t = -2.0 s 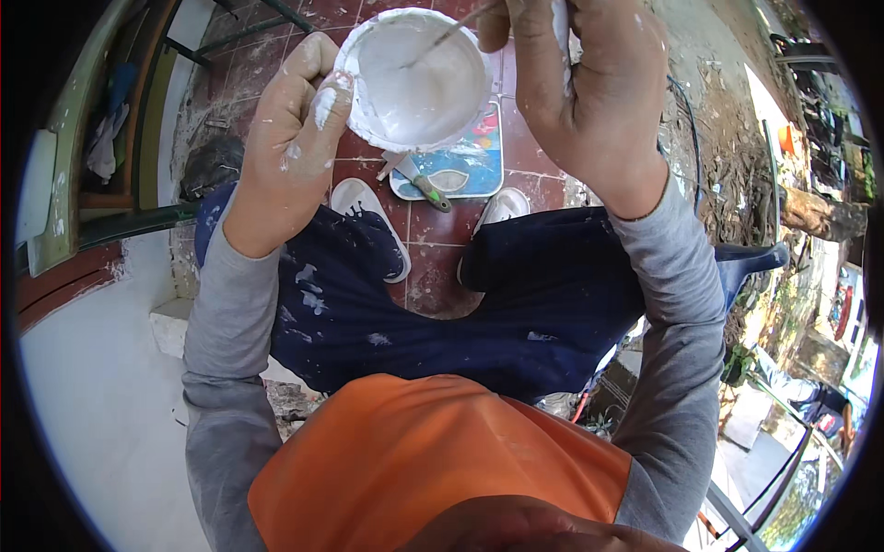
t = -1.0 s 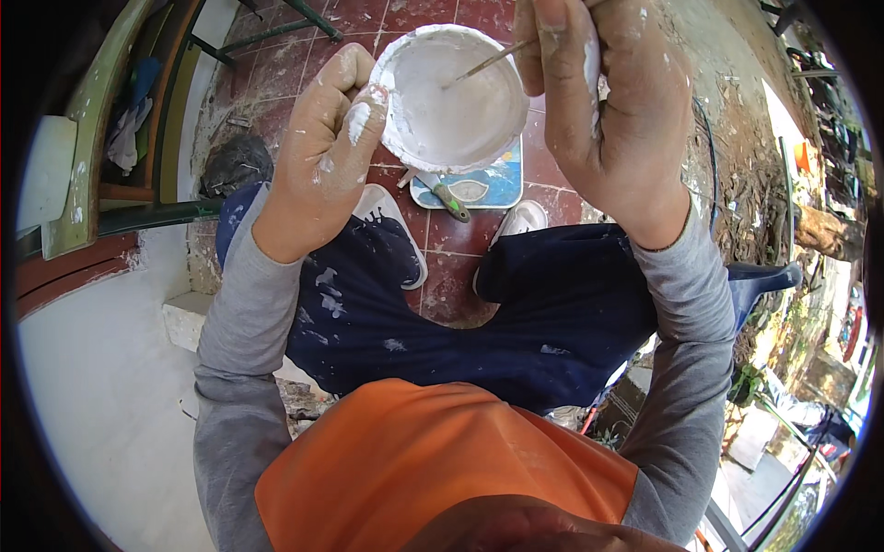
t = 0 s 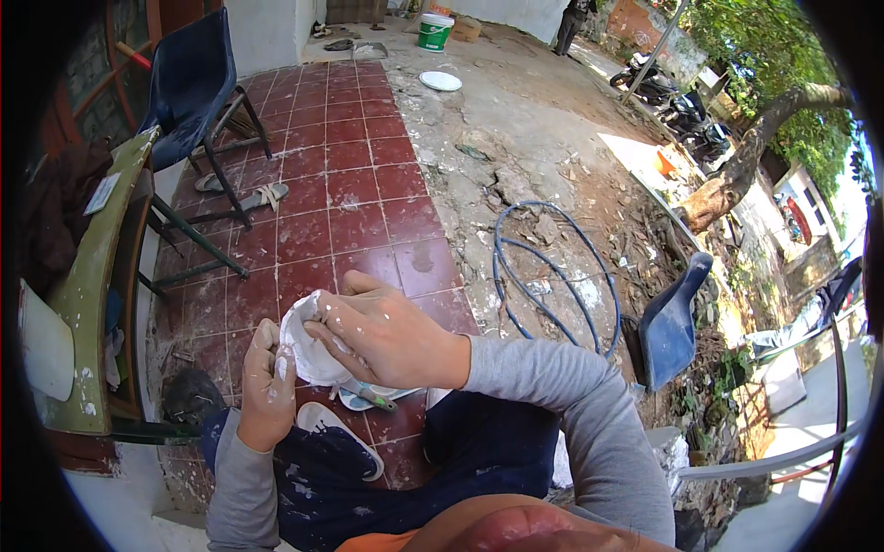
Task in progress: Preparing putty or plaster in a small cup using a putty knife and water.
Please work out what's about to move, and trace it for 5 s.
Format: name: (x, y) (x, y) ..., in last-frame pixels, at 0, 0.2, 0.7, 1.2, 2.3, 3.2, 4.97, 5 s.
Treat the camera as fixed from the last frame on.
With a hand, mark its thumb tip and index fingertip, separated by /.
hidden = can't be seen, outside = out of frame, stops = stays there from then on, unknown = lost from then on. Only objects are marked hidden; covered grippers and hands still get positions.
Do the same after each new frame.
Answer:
left hand: (289, 349)/(292, 348) (284, 352)/(289, 348) (279, 352)/(280, 337) (288, 347)/(293, 347) (290, 354)/(293, 353) (291, 355)/(285, 318) (289, 344)/(290, 348) (290, 344)/(291, 347)
right hand: (317, 334)/(320, 321) (317, 339)/(315, 326) (316, 352)/(316, 337) (321, 338)/(314, 310) (313, 358)/(312, 347) (319, 336)/(317, 325) (321, 297)/(327, 291) (324, 300)/(327, 294)

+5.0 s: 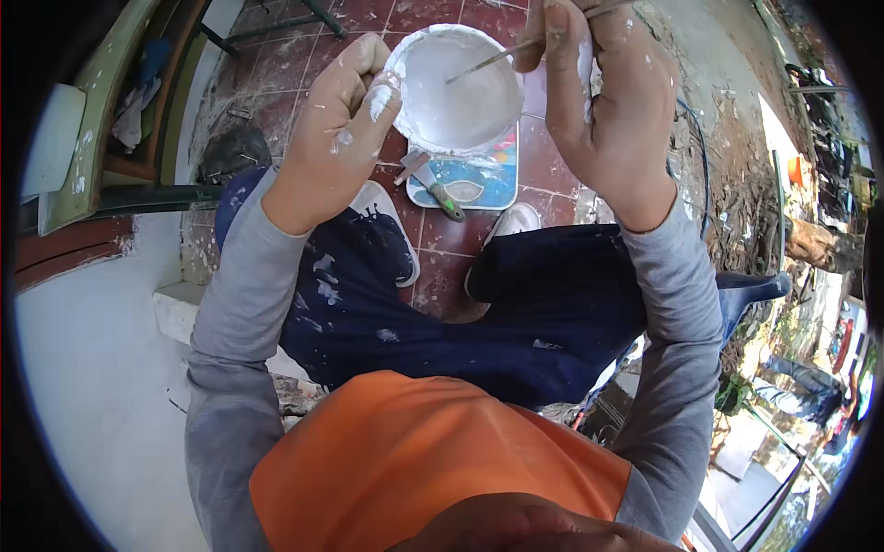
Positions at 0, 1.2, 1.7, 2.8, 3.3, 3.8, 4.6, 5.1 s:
small white plaster cup: (456, 90) (460, 103) (460, 107) (456, 92) (456, 94) (458, 95) (478, 130) (451, 89)
thin stirring stick: (511, 50) (498, 83) (481, 69) (514, 67) (506, 46) (519, 73) (508, 74) (490, 68)
left hand: (400, 87)/(399, 93) (396, 85)/(400, 95) (397, 84)/(397, 96) (403, 85)/(399, 94) (401, 89)/(400, 97) (401, 84)/(397, 94) (430, 138)/(430, 144) (413, 105)/(415, 108)
right hand: (518, 28)/(526, 23) (558, 11)/(543, 18) (547, 7)/outside (513, 44)/(518, 36) (535, 24)/(530, 25) (538, 26)/(530, 33) (531, 15)/(535, 30) (490, 71)/(502, 58)

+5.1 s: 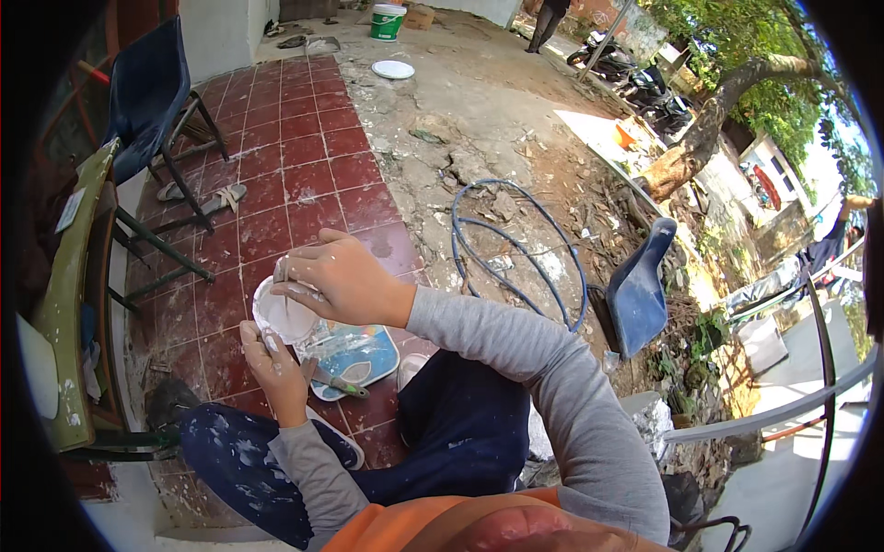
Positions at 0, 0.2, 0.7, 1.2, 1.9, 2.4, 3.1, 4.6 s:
thin stirring stick: (286, 294) (283, 288) (274, 310) (291, 273) (294, 279) (290, 303) (294, 299) (279, 322)
right hand: (286, 296)/(290, 283) (283, 305)/(289, 289) (283, 313)/(284, 298) (283, 299)/(284, 287) (290, 295)/(288, 286) (289, 317)/(292, 305) (290, 311)/(292, 298) (290, 317)/(286, 303)

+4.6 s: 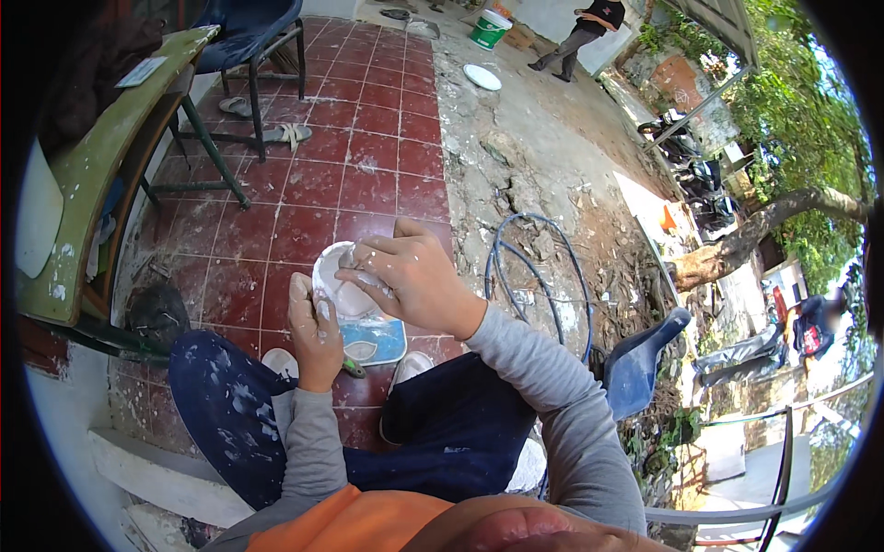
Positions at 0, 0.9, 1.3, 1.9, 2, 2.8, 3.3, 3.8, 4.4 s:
small white plaster cup: (347, 283) (324, 283) (300, 292) (317, 277) (309, 287) (305, 300) (312, 296) (336, 290) (344, 285)
thin stirring stick: (345, 280) (337, 238) (323, 242) (351, 212) (332, 234) (316, 258) (323, 249) (331, 268) (342, 288)
left hand: (321, 295)/(322, 294) (303, 289)/(304, 281) (287, 284)/(274, 264) (291, 286)/(278, 265) (291, 285)/(277, 264) (288, 288)/(284, 272) (296, 288)/(289, 269) (317, 294)/(319, 298) (319, 297)/(307, 273)
right hand: (358, 279)/(360, 264) (346, 280)/(348, 257) (341, 283)/(343, 260) (342, 264)/(347, 241) (342, 270)/(344, 246) (335, 286)/(334, 257) (341, 284)/(343, 260) (351, 281)/(355, 259) (353, 276)/(356, 263)

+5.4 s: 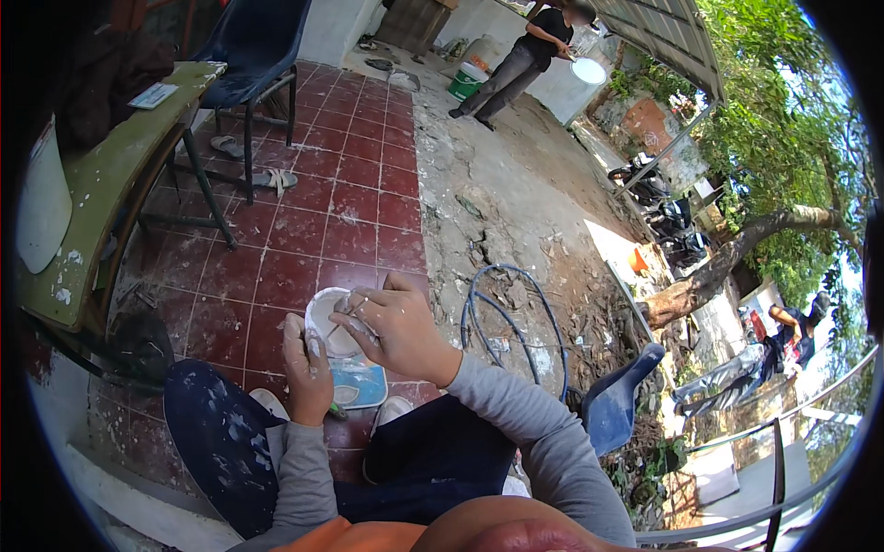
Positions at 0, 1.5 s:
thin stirring stick: (338, 324) (362, 307)

